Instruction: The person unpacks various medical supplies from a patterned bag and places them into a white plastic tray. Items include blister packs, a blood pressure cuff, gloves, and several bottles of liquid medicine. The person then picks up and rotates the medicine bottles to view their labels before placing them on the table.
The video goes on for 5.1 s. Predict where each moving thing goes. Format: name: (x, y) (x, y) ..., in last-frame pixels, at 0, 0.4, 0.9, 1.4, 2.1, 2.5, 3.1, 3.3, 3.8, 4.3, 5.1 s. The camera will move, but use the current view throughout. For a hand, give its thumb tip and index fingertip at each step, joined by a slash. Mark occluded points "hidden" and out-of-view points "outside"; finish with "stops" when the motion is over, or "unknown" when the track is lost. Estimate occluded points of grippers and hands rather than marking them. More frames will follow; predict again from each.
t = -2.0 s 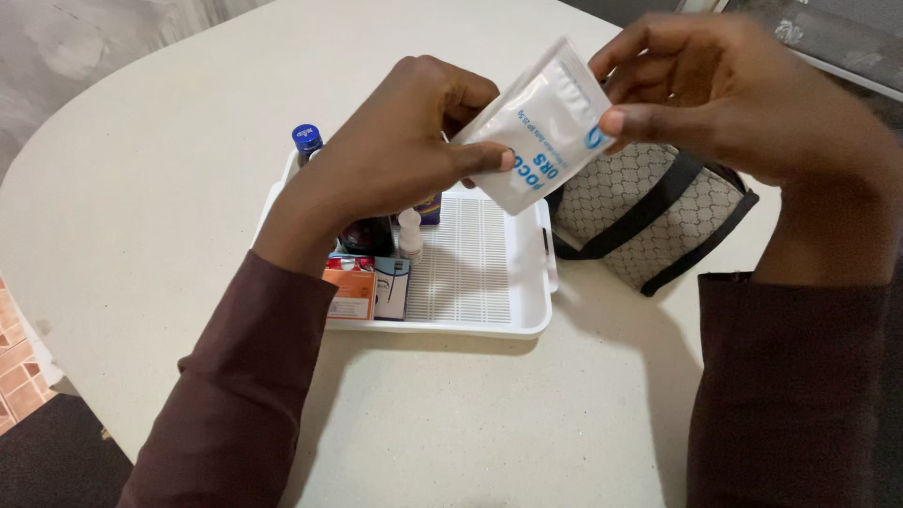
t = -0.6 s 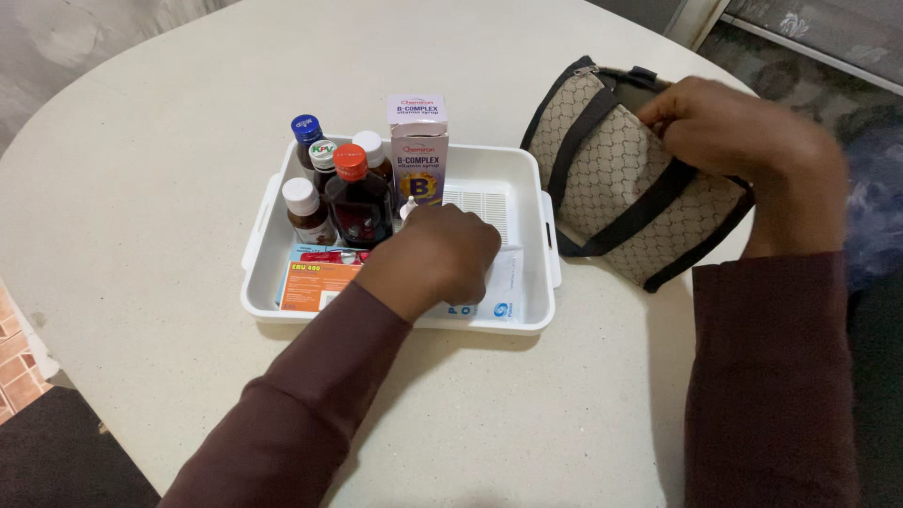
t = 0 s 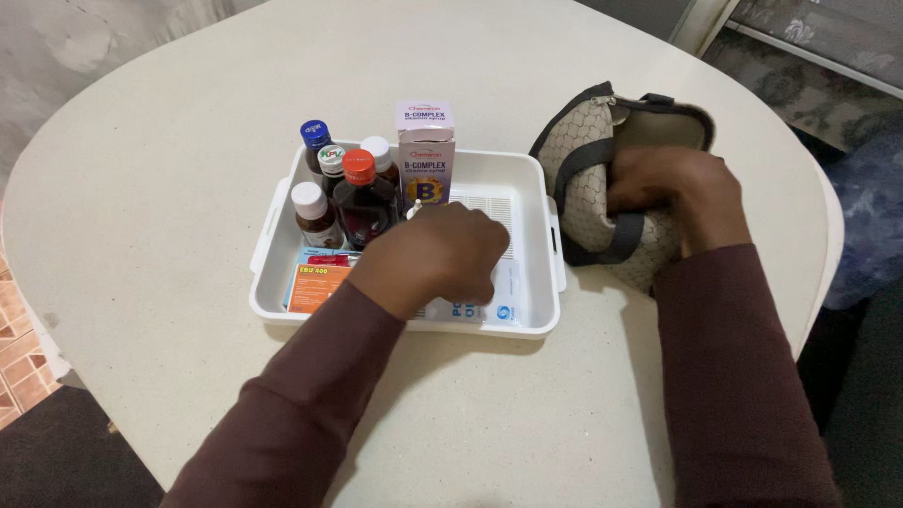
white and blue POCCO ORS sachet: hidden hidden hidden (719, 66) (605, 182) (578, 162) (556, 205) (557, 186) (549, 182) (481, 280) (471, 292)
patterned bag with black handles: (625, 190) (622, 189) (625, 183) (687, 207) stops
left hand: (474, 289)/(480, 265) (518, 267)/(541, 203) (535, 253)/(554, 189) (548, 189)/(556, 148) (568, 162)/(574, 97) (549, 156)/(549, 121) (499, 175)/(518, 173) (512, 154)/(522, 155) (522, 131)/(552, 96) (473, 249)/(508, 236) (465, 225)/(521, 196)
right hand: (613, 192)/(601, 177) (607, 189)/(599, 171) (618, 172)/(614, 149) (741, 52)/(755, 42) (607, 147)/(586, 101) (629, 125)/(594, 120) (579, 162)/(556, 154) (595, 145)/(577, 148) (585, 142)/(571, 143) (646, 102)/(629, 92) (672, 124)/(663, 113)

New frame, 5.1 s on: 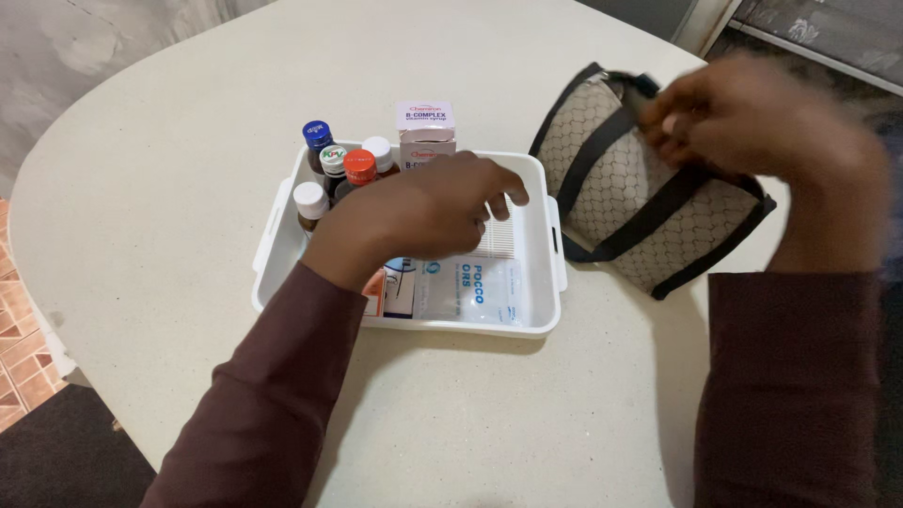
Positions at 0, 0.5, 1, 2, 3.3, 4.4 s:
blister pack of small pills: hidden hidden hidden hidden (592, 141) (560, 134)
patterned bag with black handles: (649, 183) (638, 187) (635, 189) (635, 188) (670, 208) (670, 208)
left hand: (462, 227)/(517, 198) (477, 224)/(520, 203) (502, 224)/(538, 190) (524, 232)/(542, 186) (544, 149)/(546, 106) (476, 118)/(531, 111)
right hand: (667, 127)/(659, 117) (676, 161)/(658, 140) (634, 181)/(627, 143) (622, 181)/(628, 134) (606, 124)/(584, 52) (596, 155)/(587, 127)

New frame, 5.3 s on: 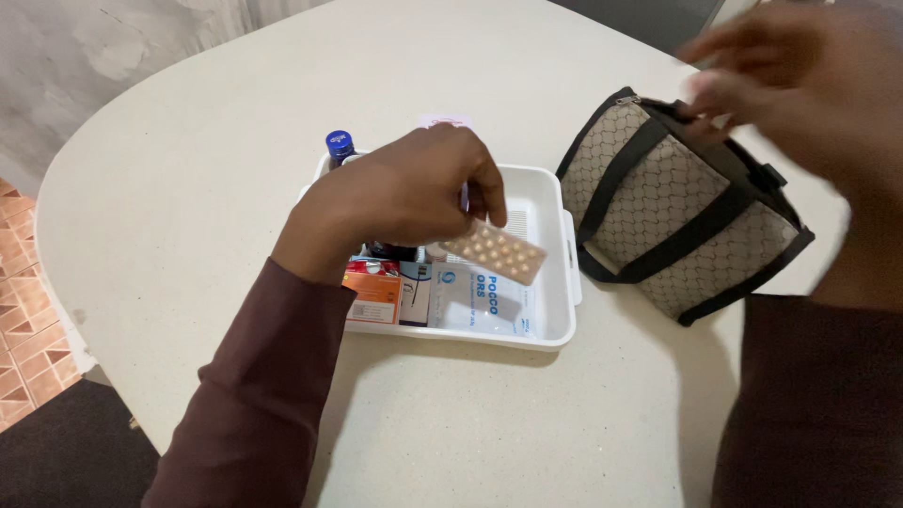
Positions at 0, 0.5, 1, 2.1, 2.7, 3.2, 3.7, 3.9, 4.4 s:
blister pack of small pills: (494, 250) (462, 289) (444, 310) stops
beige adhesive bandage strip: hidden hidden hidden (703, 131) (739, 82) (683, 112) (551, 157) (542, 173) (521, 241)
left hand: (459, 222)/(492, 222) (435, 253)/(453, 259) (469, 264)/(486, 225) (514, 255)/(532, 190) (545, 223)/(561, 172) (560, 214)/(564, 166) (549, 182)/(540, 167) (535, 195)/(507, 196) (498, 230)/(511, 220)
right hand: (713, 81)/(701, 63) (759, 142)/(745, 120) (740, 152)/(711, 141) (713, 141)/(716, 125) (767, 52)/(760, 36) (712, 80)/(703, 61) (560, 140)/(557, 108) (622, 114)/(617, 82) (736, 151)/(715, 135)

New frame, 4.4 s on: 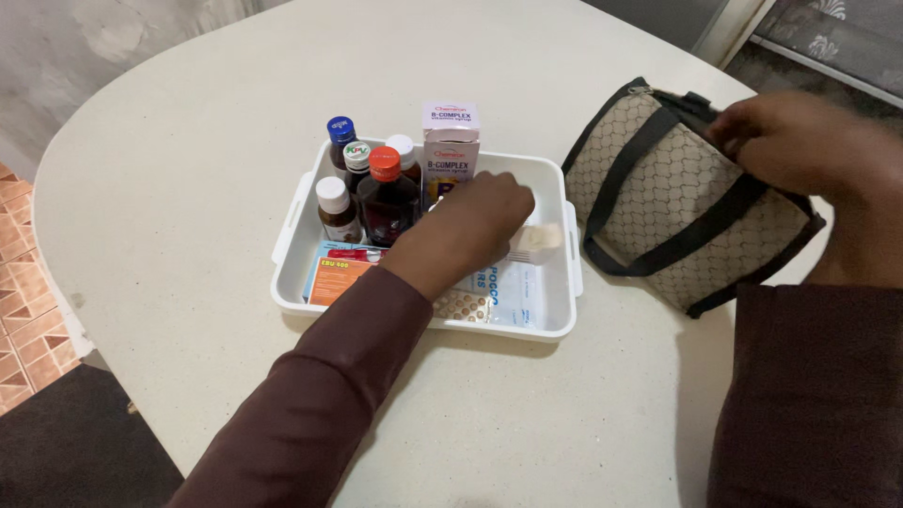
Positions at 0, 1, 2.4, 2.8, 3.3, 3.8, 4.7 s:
beige adhesive bandage strip: (528, 238) (505, 251) stops
small clear plastic bag of pills: hidden hidden (582, 124) (557, 142) (524, 195) (507, 213) (480, 242)
patterned bag with black handles: (687, 198) (661, 195) (696, 214) (696, 214) (696, 214) (664, 198) (666, 201)
left hand: (502, 226)/(516, 216) (509, 206)/(558, 181) (590, 147)/(585, 98) (544, 162)/(561, 117) (507, 199)/(527, 183) (493, 205)/(480, 236) (514, 174)/(571, 156)
right hand: (743, 151)/(722, 135) (666, 197)/(657, 173) (564, 159)/(553, 5) (707, 97)/(696, 10) (721, 176)/(709, 150) (680, 188)/(683, 167) (691, 171)/(684, 181)

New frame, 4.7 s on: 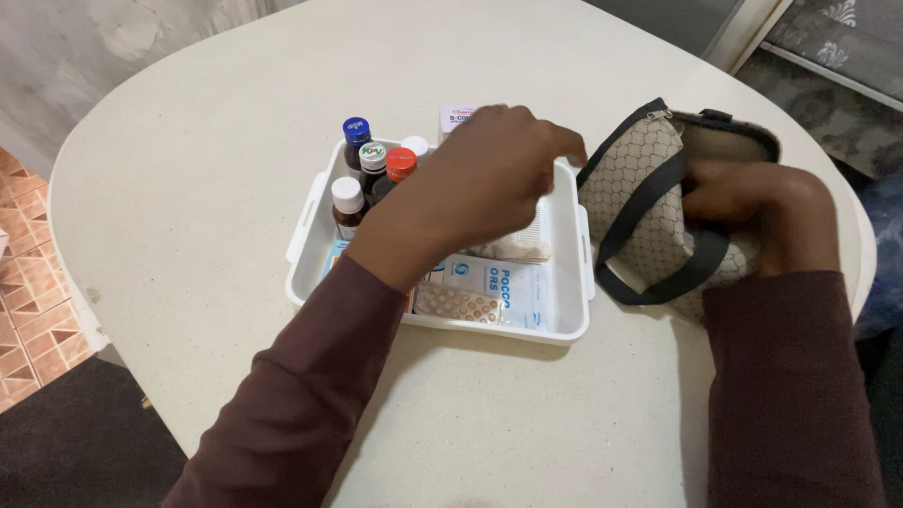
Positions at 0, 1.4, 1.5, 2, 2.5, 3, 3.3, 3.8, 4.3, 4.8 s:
paper packet of surgical gloves: hidden (736, 153) (744, 147) (764, 113) (774, 57) (629, 81) (611, 124) (646, 153) (649, 133) (630, 174)
patterned bag with black handles: (680, 206) (700, 214) (704, 214) (720, 221) stops
left hand: (527, 177)/(584, 160) (553, 180)/(583, 157) (552, 177)/(585, 155) (558, 170)/(592, 156) (589, 176)/(594, 136) (637, 151)/(614, 124) (543, 216)/(554, 173) (543, 204)/(562, 151) (532, 164)/(526, 151) (559, 139)/(549, 139)
right hand: (705, 178)/(698, 189) (749, 153)/(715, 137) (757, 129)/(728, 126) (816, 70)/(785, 72) (850, 21)/(824, 15) (716, 24)/(704, 22) (694, 34)/outside (711, 112)/(696, 92) (738, 121)/(707, 116) (705, 134)/(691, 40)

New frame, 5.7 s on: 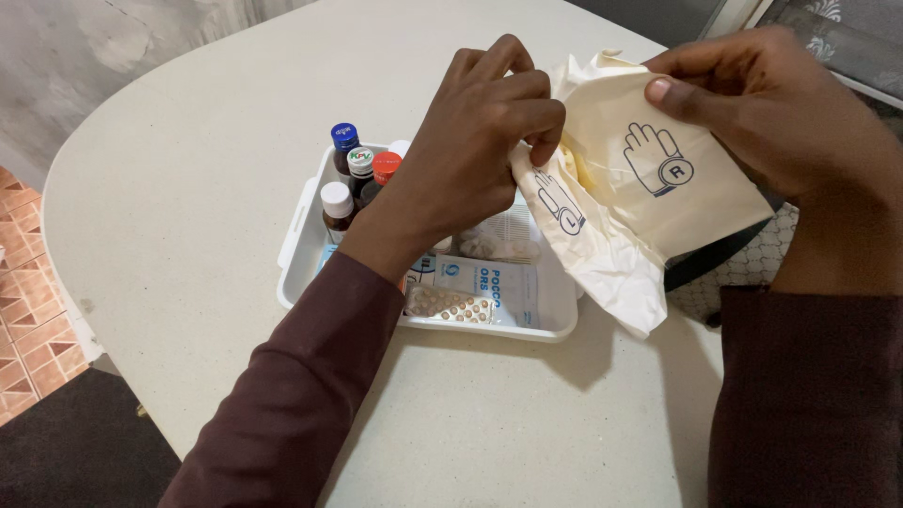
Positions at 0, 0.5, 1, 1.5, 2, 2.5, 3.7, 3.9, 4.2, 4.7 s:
paper packet of surgical gloves: (628, 183) (619, 189) (618, 186) (603, 197) (593, 200) (576, 203) (592, 172) (588, 164) (555, 169) (531, 219)
left hand: (546, 169)/(531, 159) (539, 157)/(528, 157) (534, 160)/(527, 162) (533, 146)/(546, 69) (529, 188)/(524, 132) (523, 155)/(503, 120) (511, 106)/(497, 81) (508, 112)/(501, 91) (471, 115)/(506, 89) (473, 119)/(502, 92)
right hand: (658, 87)/(640, 88) (642, 96)/(623, 89) (632, 95)/(620, 85) (561, 172)/(561, 136) (563, 176)/(549, 146) (561, 171)/(555, 169) (596, 147)/(582, 121) (597, 144)/(582, 116) (573, 150)/(562, 119) (541, 190)/(528, 144)

